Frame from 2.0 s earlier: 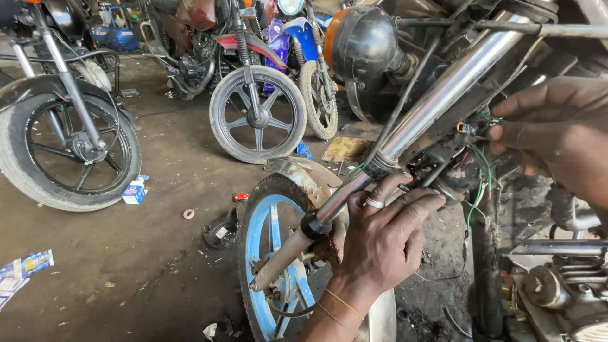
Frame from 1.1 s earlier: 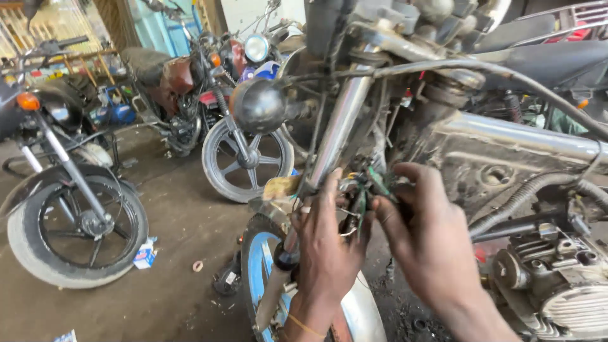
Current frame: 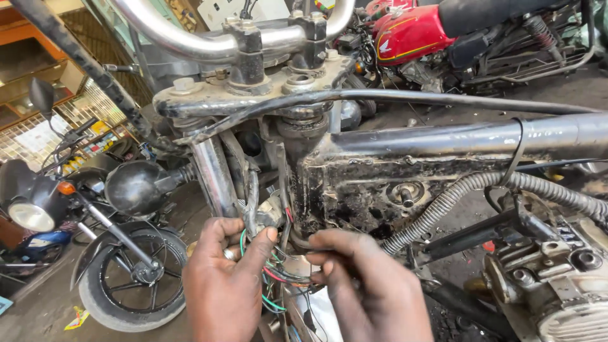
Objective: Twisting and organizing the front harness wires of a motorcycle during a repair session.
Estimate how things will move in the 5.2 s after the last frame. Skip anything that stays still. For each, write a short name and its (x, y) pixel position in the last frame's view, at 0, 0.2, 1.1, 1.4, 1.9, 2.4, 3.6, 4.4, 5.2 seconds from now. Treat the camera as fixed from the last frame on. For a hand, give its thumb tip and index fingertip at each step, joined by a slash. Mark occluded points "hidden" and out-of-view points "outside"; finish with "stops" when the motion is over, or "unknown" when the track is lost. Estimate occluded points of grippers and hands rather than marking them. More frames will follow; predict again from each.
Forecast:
motorcycle wiring harness with colored wires: (261, 242) (256, 243) (255, 238) (249, 234) (246, 243) (237, 246) (273, 279) (270, 244) (257, 238)
left hand: (268, 232)/(246, 231) (258, 229)/(245, 228) (246, 227)/(238, 219) (258, 241)/(236, 222) (243, 269)/(231, 231) (244, 266)/(225, 229) (243, 210)/(223, 208) (254, 213)/(245, 228) (244, 217)/(238, 225)
right hand: (327, 262)/(316, 241) (298, 235)/(278, 217) (271, 199)/(271, 211) (264, 204)/(271, 212) (261, 211)/(267, 211) (256, 219)/(260, 225) (266, 230)/(274, 240) (292, 228)/(273, 202) (270, 218)/(259, 195)

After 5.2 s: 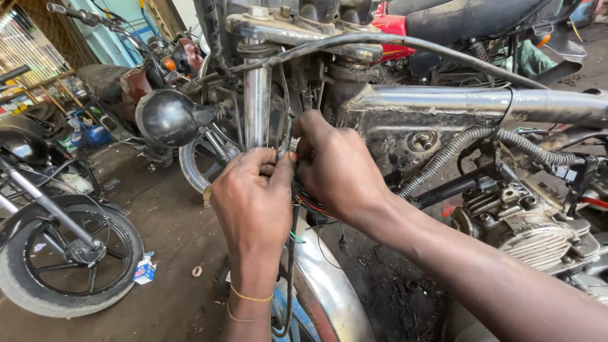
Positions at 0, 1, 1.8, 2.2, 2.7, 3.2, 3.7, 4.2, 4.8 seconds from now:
motorcycle wiring harness with colored wires: (295, 176) (291, 188) (288, 190) (288, 188) (279, 196) (282, 186) (278, 182) (282, 183) (281, 186)
left hand: (286, 155)/(281, 162) (279, 159)/(272, 166) (277, 165)/(271, 167) (277, 162)/(273, 165) (256, 184)/(262, 182) (284, 186)/(268, 181) (282, 188)/(274, 179) (277, 192)/(271, 180) (268, 192)/(267, 180)
right hand: (306, 160)/(299, 138) (302, 161)/(301, 170) (326, 201)/(328, 206) (299, 168)/(301, 169) (294, 169)/(302, 172) (302, 173)/(300, 176) (305, 176)/(301, 179) (297, 166)/(305, 175) (307, 192)/(306, 205)

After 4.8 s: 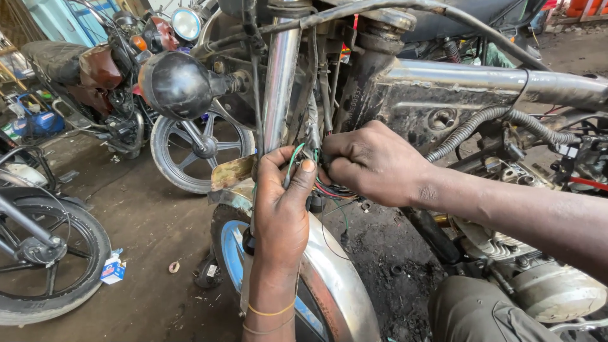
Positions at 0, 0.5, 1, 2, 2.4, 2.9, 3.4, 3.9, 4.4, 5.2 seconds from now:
motorcycle wiring harness with colored wires: (311, 157) (308, 157) (308, 158) (308, 156) (310, 155) (315, 162) (307, 166) (316, 156) (316, 148) (328, 129)
left hand: (299, 162)/(292, 152) (305, 162)/(298, 153) (304, 164)/(296, 153) (304, 164)/(296, 150) (308, 166)/(300, 153) (312, 172)/(299, 157) (303, 172)/(298, 164) (295, 176)/(295, 147) (325, 177)/(302, 142) (332, 167)/(339, 170)
right hand: (340, 162)/(337, 177) (338, 158)/(336, 145) (333, 147)/(336, 158) (323, 144)/(326, 153) (323, 150)/(326, 158) (319, 156)/(342, 179) (414, 306)/(416, 315) (341, 166)/(353, 172) (323, 169)/(326, 144) (336, 107)/(349, 138)

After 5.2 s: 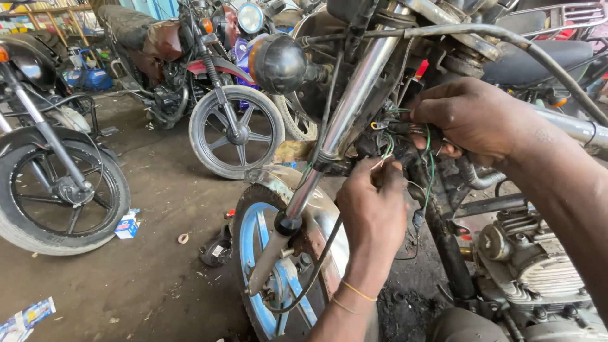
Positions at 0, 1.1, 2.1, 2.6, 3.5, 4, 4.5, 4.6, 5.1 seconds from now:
motorcycle wiring harness with colored wires: (399, 129) (393, 139) (384, 147) (387, 150) (391, 149) (394, 152) (397, 150) (400, 140) (399, 142)
small roll of electrical tape: hidden hidden (366, 161) (360, 146) hidden hidden (344, 157) (347, 158) (343, 155)
left hand: (394, 163)/(397, 168) (383, 150)/(377, 175) (381, 172)/(373, 203) (352, 150)/(364, 157) (364, 165)/(372, 131) (359, 149)/(360, 152) (344, 158)/(345, 155) (346, 161)/(347, 156) (376, 166)/(374, 135)
right hand: (413, 112)/(418, 141) (395, 138)/(405, 144) (396, 167)/(396, 132) (391, 166)/(402, 139) (438, 123)/(436, 122) outside (412, 167)/(398, 157) (420, 158)/(401, 151) (412, 158)/(401, 154)

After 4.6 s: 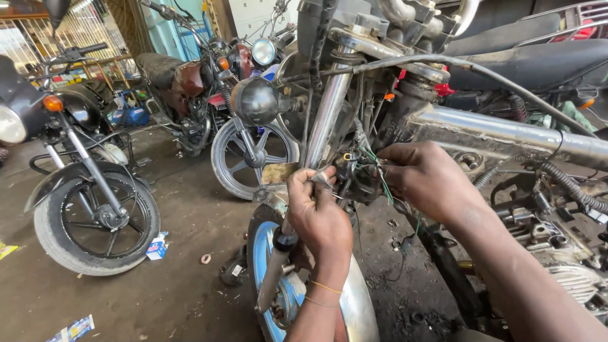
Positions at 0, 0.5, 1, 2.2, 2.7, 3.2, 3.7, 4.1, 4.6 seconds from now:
motorcycle wiring harness with colored wires: (366, 160) (365, 162) (361, 160) (342, 169) (342, 172) (347, 168) (363, 167) (365, 168) (358, 170)
small roll of electrical tape: (320, 179) (316, 176) (417, 194) (403, 107) (409, 121) (413, 169) (347, 175) (297, 180) hidden
left hand: (320, 181)/(320, 177) (349, 184)/(343, 157) (346, 193)/(337, 146) (355, 183)/(328, 161) (359, 186)/(329, 163) (356, 179)/(327, 164) (352, 177)/(339, 169) (300, 176)/(304, 169) (339, 196)/(326, 177)
right hand: (384, 175)/(370, 169) (375, 176)/(368, 173) (373, 210)/(371, 171) (372, 153)/(370, 160) (363, 142)/(368, 149) (382, 199)/(378, 202) (414, 206)/(376, 202) (395, 193)/(379, 184) (378, 210)/(359, 187)

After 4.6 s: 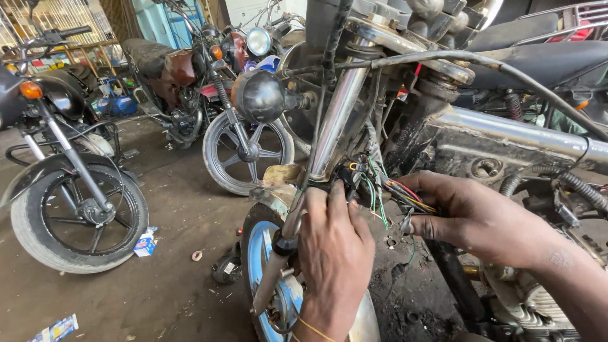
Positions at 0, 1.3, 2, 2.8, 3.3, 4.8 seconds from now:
motorcycle wiring harness with colored wires: (376, 176) (372, 168) (360, 166) (356, 170) stops
left hand: (354, 204)/(338, 182) (377, 184)/(366, 159) (384, 185)/(378, 184) (381, 191)/(366, 195) (384, 188)/(377, 191) (380, 192)/(362, 199)
right hand: (402, 223)/(377, 195) (385, 155)/(370, 139) (369, 151)/(371, 154) (384, 154)/(374, 153) (383, 162)/(366, 165) (386, 160)/(367, 156)

